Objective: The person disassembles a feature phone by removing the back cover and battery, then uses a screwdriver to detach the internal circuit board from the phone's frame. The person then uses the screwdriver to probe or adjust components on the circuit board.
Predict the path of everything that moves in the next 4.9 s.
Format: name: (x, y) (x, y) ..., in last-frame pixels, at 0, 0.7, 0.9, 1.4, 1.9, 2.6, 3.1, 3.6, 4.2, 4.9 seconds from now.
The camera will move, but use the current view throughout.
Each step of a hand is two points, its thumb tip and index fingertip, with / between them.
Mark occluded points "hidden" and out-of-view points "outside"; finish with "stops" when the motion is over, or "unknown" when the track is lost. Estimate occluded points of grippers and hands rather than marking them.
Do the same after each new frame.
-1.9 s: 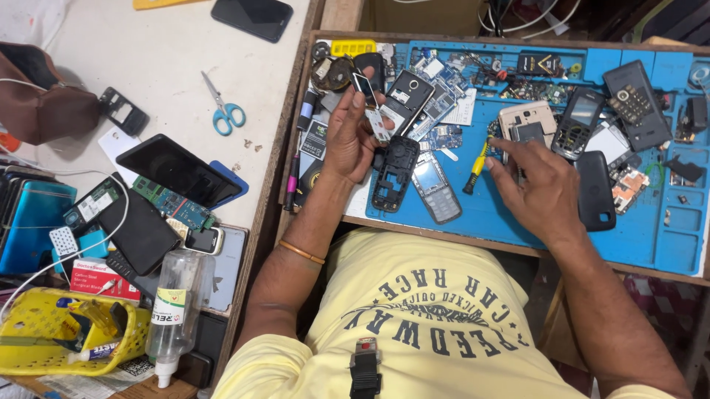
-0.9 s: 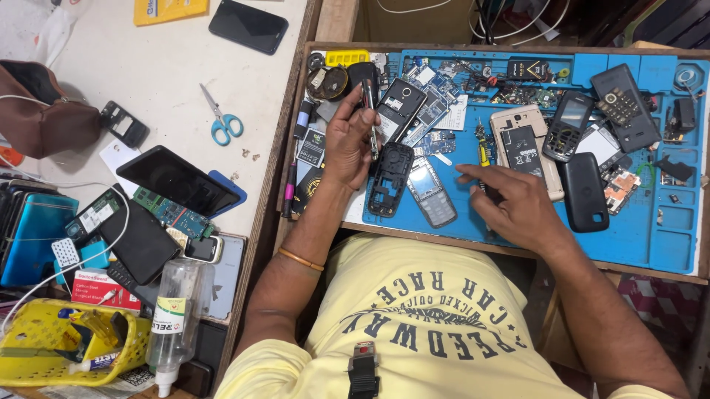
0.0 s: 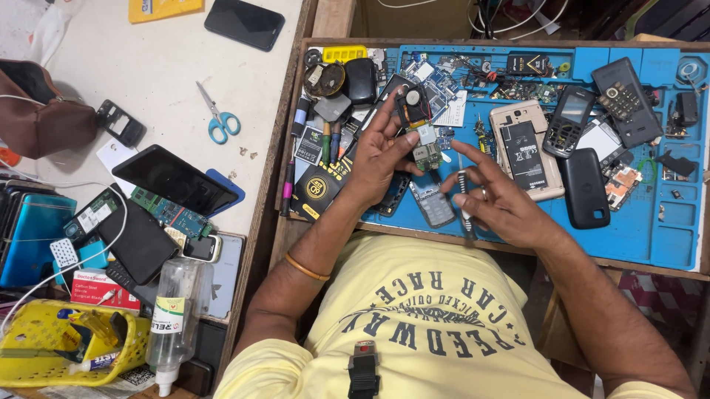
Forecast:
green phone circuit board with speaker: (419, 129) (427, 130) (430, 133) (436, 136) (432, 131) (429, 132) (432, 137) stops
white and black screwdriver: (464, 199) (513, 167) (512, 176) (474, 187) (470, 191) (489, 183) (483, 183) (482, 185) (487, 191) (477, 188)
left hand: (413, 136)/(398, 90) (415, 139)/(415, 107) (417, 141)/(420, 113) (420, 147)/(423, 115) (419, 142)/(418, 111) (420, 144)/(418, 113) (424, 147)/(423, 115) (426, 147)/(431, 128) (421, 143)/(424, 137) (425, 148)/(427, 139)
right hand: (461, 199)/(455, 150) (498, 175)/(488, 168) (493, 176)/(488, 163) (461, 185)/(458, 166) (460, 190)/(454, 173) (475, 181)/(472, 162) (470, 180)/(466, 162) (469, 182)/(464, 165) (474, 185)/(469, 168) (463, 185)/(460, 167)

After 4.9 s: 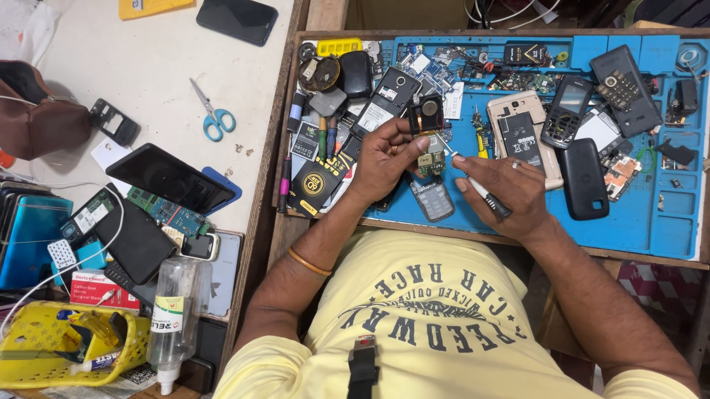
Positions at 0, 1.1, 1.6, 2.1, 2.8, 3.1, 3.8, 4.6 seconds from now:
green phone circuit board with speaker: (428, 136) (404, 115) (409, 118) (409, 121) (410, 122) stops
left hand: (422, 142)/(424, 133) (398, 120)/(398, 105) (414, 132)/(398, 103) (420, 140)/(400, 107) (419, 140)/(399, 106) (419, 140)/(400, 106) (419, 140)/(400, 107) (422, 143)/(404, 111)

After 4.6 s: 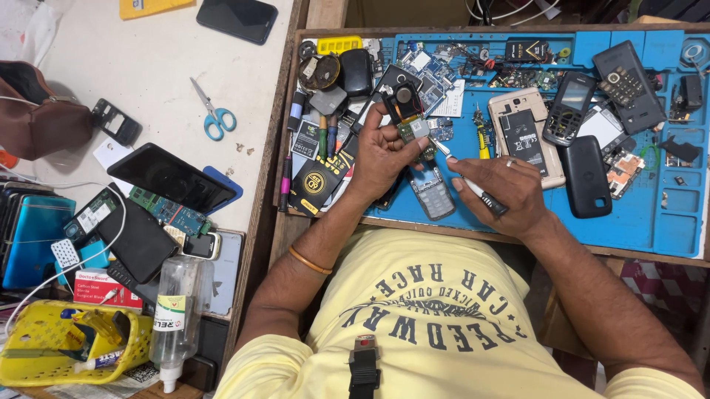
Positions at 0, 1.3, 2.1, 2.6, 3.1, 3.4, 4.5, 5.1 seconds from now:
green phone circuit board with speaker: (413, 123) (404, 111) (403, 110) (402, 110) (402, 111) (402, 112) (411, 107) (411, 108)
white and black screwdriver: (468, 183) (470, 179) (474, 177) (474, 177) (473, 177) (474, 178) (484, 174) (484, 173)
left hand: (422, 141)/(403, 109) (411, 127)/(392, 96) (411, 126)/(394, 98) (409, 126)/(394, 96) (409, 128)/(391, 96) (410, 128)/(392, 95) (414, 131)/(395, 93) (416, 134)/(396, 91)
right hand: (458, 182)/(452, 166) (456, 179)/(449, 165) (463, 174)/(456, 157) (460, 177)/(456, 158) (460, 177)/(455, 158) (461, 177)/(456, 158) (470, 172)/(466, 155) (471, 171)/(467, 154)

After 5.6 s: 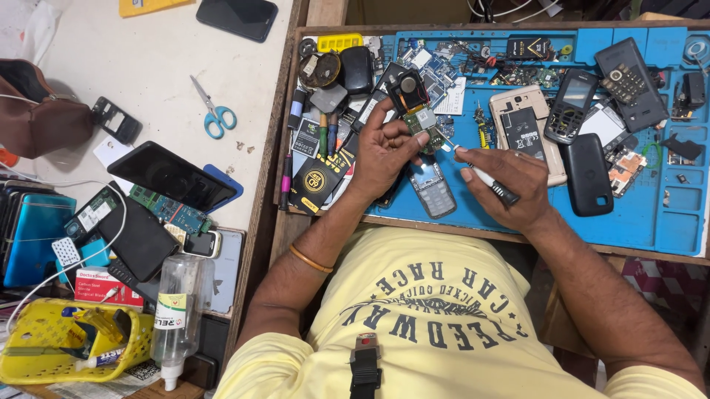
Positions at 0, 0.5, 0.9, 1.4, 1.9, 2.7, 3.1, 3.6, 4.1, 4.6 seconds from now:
green phone circuit board with speaker: (418, 112) (414, 114) (412, 113) (412, 112) (413, 113) (412, 112) (410, 112) (399, 113) (404, 115) (406, 116)
white and black screwdriver: (480, 173) (483, 177) (480, 178) (483, 182) (476, 183) (462, 187) (462, 191) (474, 184) stops
left hand: (422, 138)/(405, 95) (421, 135)/(403, 98) (419, 134)/(402, 95) (411, 126)/(400, 97) (413, 128)/(398, 97) (414, 128)/(395, 97) (412, 127)/(401, 106) (403, 120)/(402, 106) (405, 121)/(403, 105) (409, 123)/(408, 111)
right hand: (465, 170)/(461, 153) (469, 171)/(464, 159) (467, 173)/(462, 159) (470, 176)/(464, 166) (463, 176)/(456, 166) (452, 181)/(445, 171) (451, 186)/(445, 176) (463, 178)/(457, 167) stops

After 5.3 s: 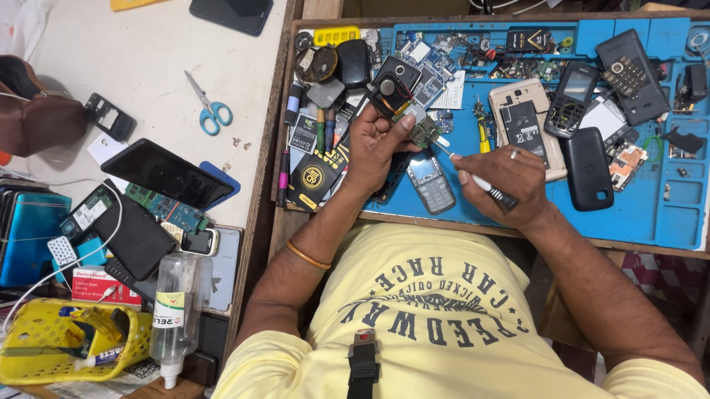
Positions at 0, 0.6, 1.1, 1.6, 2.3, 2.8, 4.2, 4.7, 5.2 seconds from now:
green phone circuit board with speaker: (405, 111) (404, 111) (406, 114) (416, 119) (423, 124) (401, 111) (403, 110) (413, 112) (412, 110)
white and black screwdriver: (476, 178) (489, 167) (505, 156) (503, 160) (512, 149) (458, 188) (450, 200) (462, 183) (479, 180)
left hand: (407, 118)/(406, 104) (406, 119)/(406, 105) (410, 123)/(409, 108) (418, 131)/(418, 113) (424, 137)/(426, 117) (408, 120)/(406, 106) (409, 119)/(406, 107) (413, 121)/(411, 119) (409, 119)/(407, 117)
right hand: (464, 170)/(457, 162) (475, 160)/(468, 150) (489, 150)/(480, 141) (487, 152)/(480, 145) (499, 141)/(492, 141) (452, 178)/(448, 167) (436, 188)/(433, 181) (449, 173)/(445, 161) (462, 168)/(459, 159)

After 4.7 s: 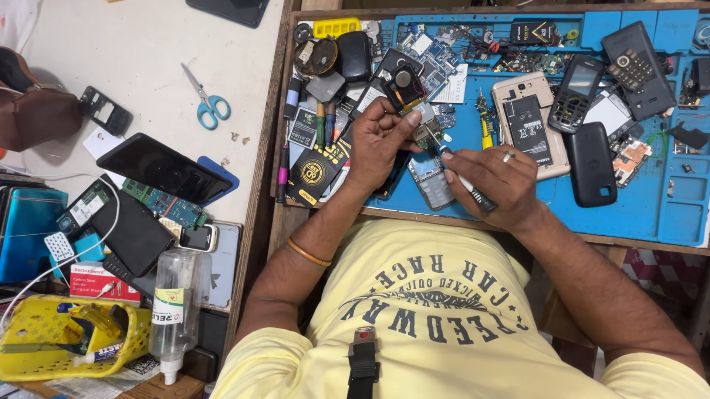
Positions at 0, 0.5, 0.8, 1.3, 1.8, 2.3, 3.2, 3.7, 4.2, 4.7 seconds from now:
green phone circuit board with speaker: (414, 107) (412, 106) (411, 106) (413, 108) (416, 112) (417, 113) (422, 123) (423, 123) (411, 112) (409, 110)
white and black screwdriver: (463, 180) (480, 177) (472, 174) (471, 176) (476, 173) (513, 136) (516, 144) (532, 146) (533, 155) (520, 171)
left hand: (414, 116)/(412, 115) (410, 114)/(407, 113) (410, 114)/(407, 112) (413, 118)/(411, 112) (416, 120)/(414, 113) (415, 122)/(413, 116) (419, 132)/(420, 121) (420, 132)/(423, 120) (409, 121)/(411, 106) (407, 117)/(408, 104)
right hand: (449, 170)/(446, 158) (463, 164)/(460, 155) (459, 164)/(455, 154) (456, 166)/(452, 158) (460, 161)/(456, 155) (502, 130)/(489, 131) (483, 153)/(482, 140) (481, 149)/(471, 143) (482, 141)/(474, 137) (482, 155)/(469, 142)

